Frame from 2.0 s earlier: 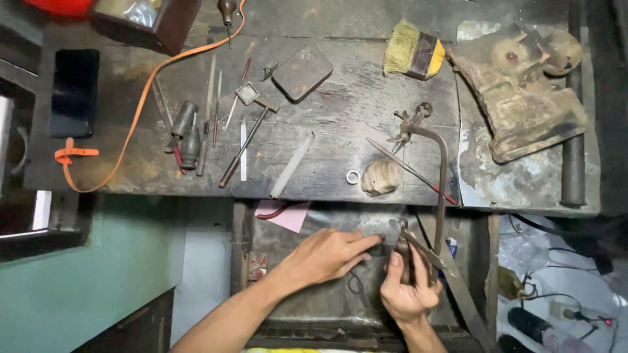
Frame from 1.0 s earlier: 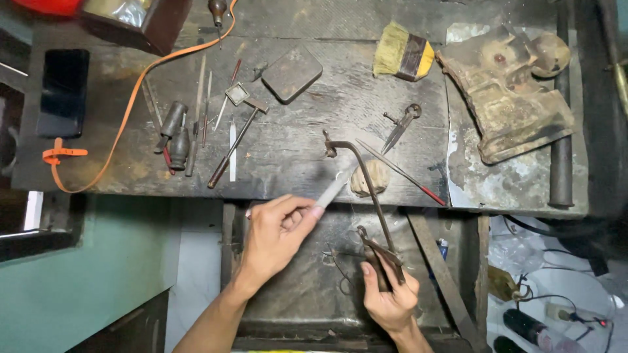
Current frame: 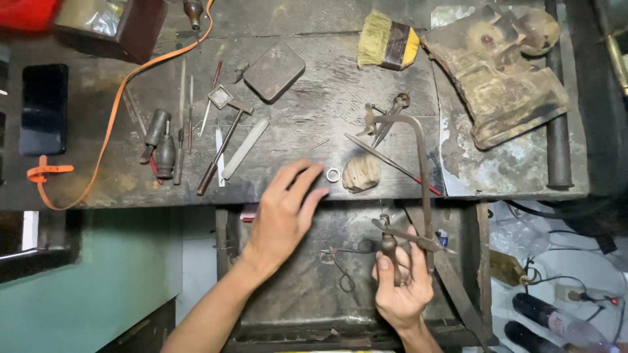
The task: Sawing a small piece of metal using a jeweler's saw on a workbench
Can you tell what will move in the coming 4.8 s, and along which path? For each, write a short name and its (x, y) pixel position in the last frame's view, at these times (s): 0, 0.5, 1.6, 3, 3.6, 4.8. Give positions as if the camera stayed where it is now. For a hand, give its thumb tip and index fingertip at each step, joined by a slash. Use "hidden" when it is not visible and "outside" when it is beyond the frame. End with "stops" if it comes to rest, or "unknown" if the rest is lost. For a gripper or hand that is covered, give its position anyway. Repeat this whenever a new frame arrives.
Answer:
jeweler's saw: (425, 194) (416, 186) (357, 190) (361, 204) (354, 191) (348, 181)
left hand: (326, 190)/(321, 165) (342, 178)/(338, 163) (332, 173)/(333, 174) stops
right hand: (383, 257)/(412, 235) (379, 257)/(406, 222) (363, 245)/(367, 235) (373, 265)/(375, 247) (367, 252)/(362, 245) (361, 243)/(364, 225)

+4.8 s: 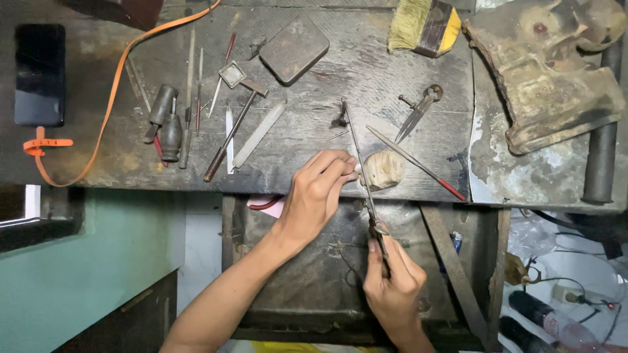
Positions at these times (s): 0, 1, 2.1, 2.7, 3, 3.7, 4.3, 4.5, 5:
jeweler's saw: (364, 178) (378, 196) (375, 177) (380, 196) (376, 191) (378, 195) (377, 177) (376, 174) (373, 172)
right hand: (373, 245)/(378, 226) (384, 263)/(386, 240) (380, 244)/(381, 226) (388, 267)/(389, 244) (387, 262)/(388, 238) (386, 265)/(388, 242) (381, 246)/(384, 225) (378, 244)/(382, 223) (376, 242)/(379, 220)

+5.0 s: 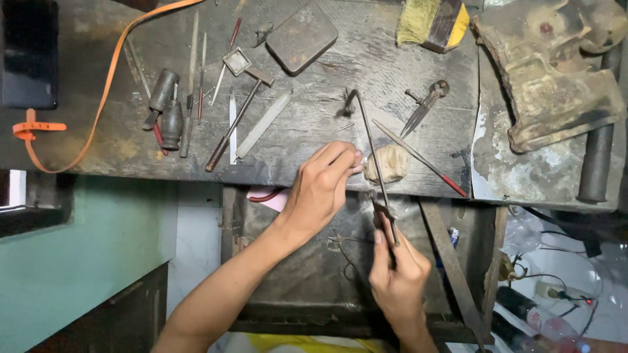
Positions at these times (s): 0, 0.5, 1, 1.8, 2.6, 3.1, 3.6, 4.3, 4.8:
jeweler's saw: (378, 167) (388, 190) (380, 164) (388, 179) (381, 186) (385, 169) (384, 192) (392, 180) (384, 176)
left hand: (355, 160)/(354, 166) (354, 158)/(355, 166) (352, 159)/(353, 167) (355, 164)/(352, 166) (355, 162)/(351, 166) (354, 163)/(353, 165) (355, 163)/(352, 164) (364, 169)/(363, 160) (360, 164)/(361, 160)
right hand: (379, 236)/(382, 214) (389, 263)/(394, 239) (376, 233)/(382, 213) (381, 245)/(388, 226) (372, 249)/(378, 232) (370, 236)/(380, 217) (371, 251)/(380, 231) (383, 245)/(388, 227) (379, 241)/(385, 223)

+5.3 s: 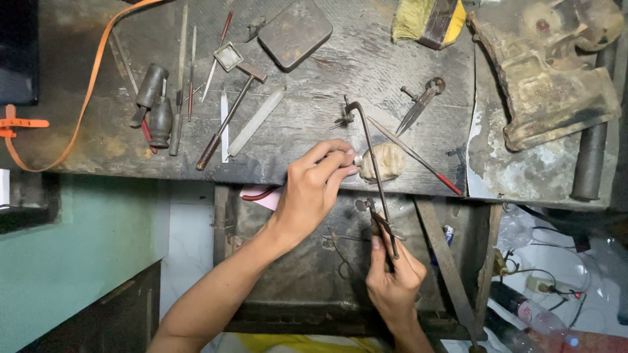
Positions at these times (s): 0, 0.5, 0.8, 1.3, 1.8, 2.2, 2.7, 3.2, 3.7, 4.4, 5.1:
jeweler's saw: (378, 178) (378, 182) (376, 177) (383, 187) (375, 164) (380, 185) (375, 163) (383, 185) (376, 175) (380, 183) (382, 173)
right hand: (377, 240)/(379, 222) (374, 247)/(378, 228) (373, 244)/(376, 225) (383, 260)/(389, 238) (376, 237)/(379, 211) (385, 263)/(388, 237) (377, 237)/(379, 212) (389, 263)/(391, 236) (379, 250)/(381, 223) (382, 258)/(384, 235) (381, 245)/(386, 225)

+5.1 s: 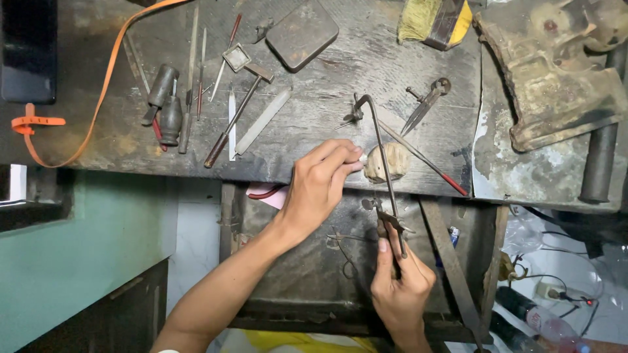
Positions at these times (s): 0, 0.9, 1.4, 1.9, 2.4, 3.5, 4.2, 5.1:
jeweler's saw: (386, 173) (389, 186) (380, 166) (386, 184) (390, 178) (383, 176) (382, 168) (389, 183)
right hand: (384, 244)/(389, 223) (394, 260)/(396, 234) (382, 238)/(384, 215) (389, 255)/(392, 231) (388, 252)/(393, 232) (385, 249)/(389, 225) (383, 239)/(386, 214) (387, 255)/(392, 236)

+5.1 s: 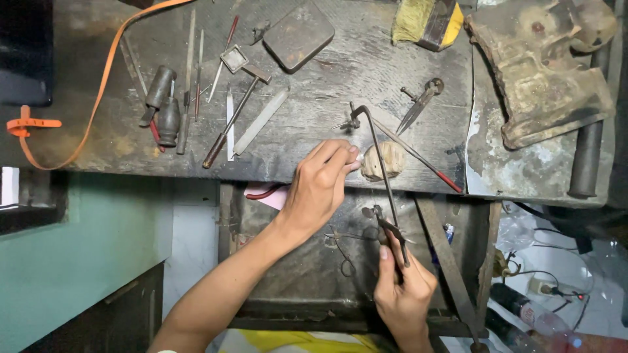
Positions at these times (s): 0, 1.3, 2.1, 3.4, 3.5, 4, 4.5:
jeweler's saw: (386, 181) (384, 186) (374, 160) (452, 189) (450, 190) (434, 191) (396, 195)
thick white candle: (260, 122) (260, 122) (260, 122) (260, 122) (260, 122) (260, 122) (333, 175)
small silver ring: (359, 158) (361, 158) (359, 157) (341, 161) stops
left hand: (349, 159)/(350, 162) (348, 158)/(351, 163) (347, 158)/(352, 161) (340, 169)/(343, 160) (355, 202)/(357, 191) (308, 170)/(305, 149) (324, 198)/(328, 179)
right hand: (385, 252)/(390, 234) (388, 259)/(391, 235) (375, 231)/(379, 208) (418, 252)/(431, 236) (415, 251)/(430, 237) (407, 254)/(416, 238) (382, 264)/(397, 247)

